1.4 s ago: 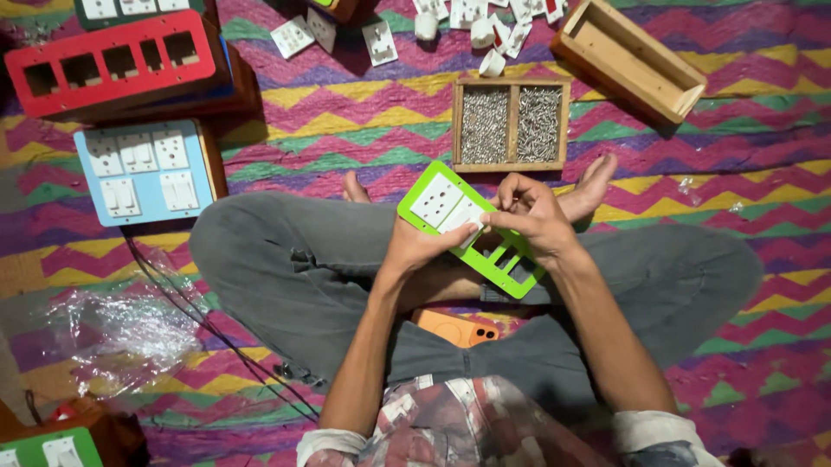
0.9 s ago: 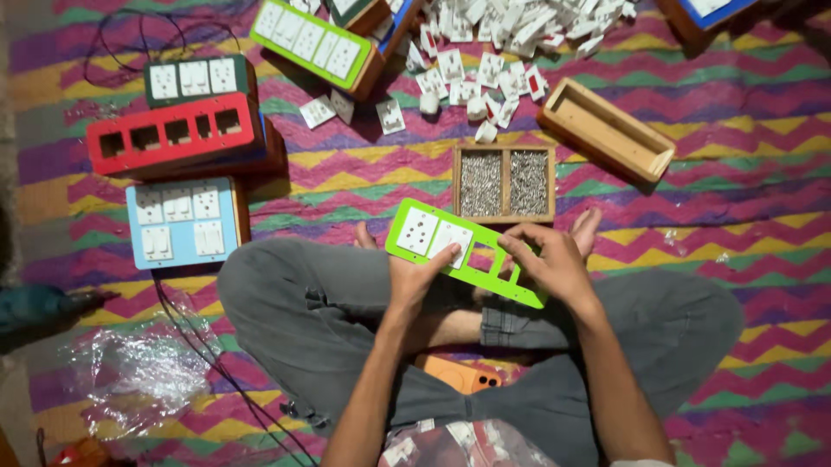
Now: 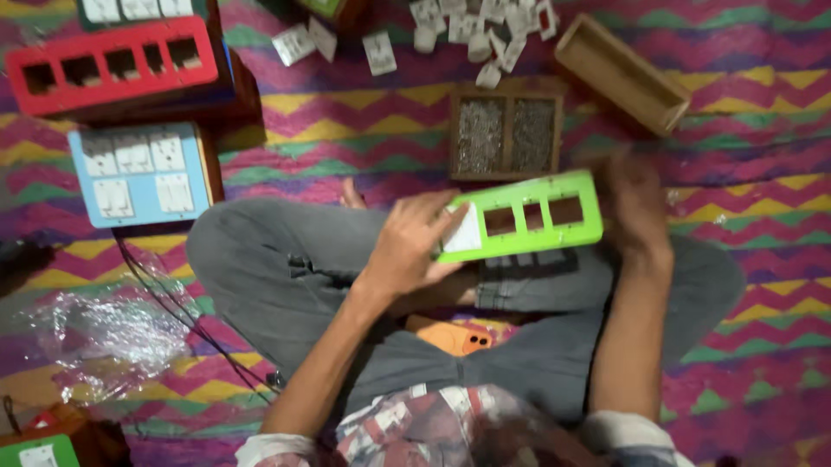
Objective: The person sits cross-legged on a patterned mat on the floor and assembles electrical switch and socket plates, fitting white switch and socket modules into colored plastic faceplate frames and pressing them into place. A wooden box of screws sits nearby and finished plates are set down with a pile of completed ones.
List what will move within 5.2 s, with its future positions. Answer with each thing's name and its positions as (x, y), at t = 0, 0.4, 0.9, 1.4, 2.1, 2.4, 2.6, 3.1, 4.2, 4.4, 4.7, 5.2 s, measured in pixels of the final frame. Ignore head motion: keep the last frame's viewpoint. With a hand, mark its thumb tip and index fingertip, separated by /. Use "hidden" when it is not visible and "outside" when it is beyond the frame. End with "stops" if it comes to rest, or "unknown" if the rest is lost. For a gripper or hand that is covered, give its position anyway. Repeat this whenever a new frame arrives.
green faceplate with white switches and socket: (496, 219) (410, 136) (409, 146) (422, 152) (441, 163) (443, 162) (442, 161) (432, 164) (430, 162) (431, 161) (431, 161) (453, 156)
small metal nut: hidden hidden hidden (471, 172) (458, 184) (457, 184) (456, 183) (452, 184) hidden hidden hidden hidden
left hand: (460, 261)/(463, 204) (399, 208)/(411, 181) (372, 191)/(433, 178) (388, 191)/(437, 182) (405, 195)/(452, 190) (405, 196)/(444, 188) (405, 195)/(446, 188) (394, 194)/(451, 190) (390, 195)/(449, 190) (389, 194)/(449, 190) (390, 195)/(449, 191) (438, 217)/(412, 169)
right hand: (602, 158)/(576, 167) (489, 155)/(490, 136) (486, 152)/(489, 148) (479, 179)/(482, 171) (461, 193)/(463, 182) (461, 193)/(462, 181) (461, 193)/(462, 181) (455, 204)/(459, 181) (455, 204)/(469, 186) (455, 199)/(467, 194) (454, 203)/(465, 185) (470, 202)/(474, 173)

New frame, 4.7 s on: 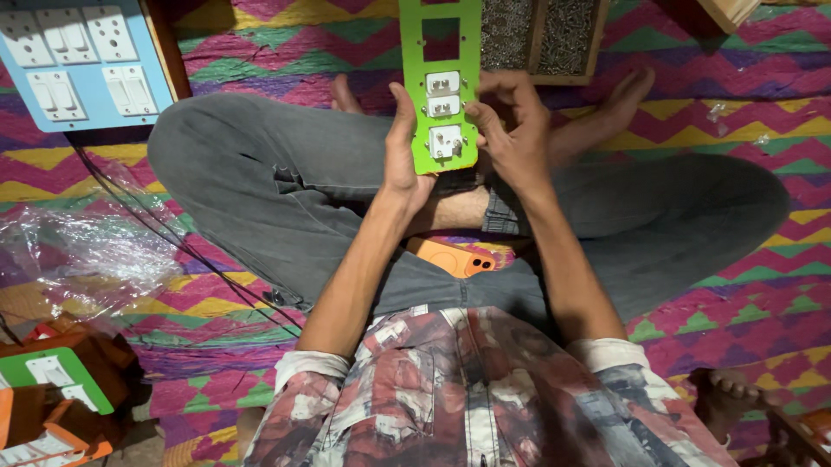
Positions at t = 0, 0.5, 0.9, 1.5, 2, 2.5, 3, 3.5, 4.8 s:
green faceplate with white switches and socket: (440, 48) (469, 42) (447, 69) (438, 73) (446, 65) (458, 78) (452, 78) (451, 77) (464, 82)
small silver screw: hidden hidden hidden hidden hidden (518, 110) (522, 117) (515, 113) (480, 117)
left hand: (390, 92)/(460, 90) (447, 121)/(417, 59) (448, 106)/(451, 97) (445, 106)/(442, 89) (452, 104)/(449, 86) (465, 118)/(458, 91) (461, 120)/(455, 93) (461, 120)/(454, 93) (471, 124)/(462, 94)
right hand: (465, 104)/(480, 82) (485, 103)/(492, 67) (531, 95)/(529, 85) (523, 125)/(527, 121) (521, 104)/(519, 98) (525, 111)/(526, 100) (528, 121)/(530, 112) (519, 118)/(525, 110) (488, 123)/(494, 118)

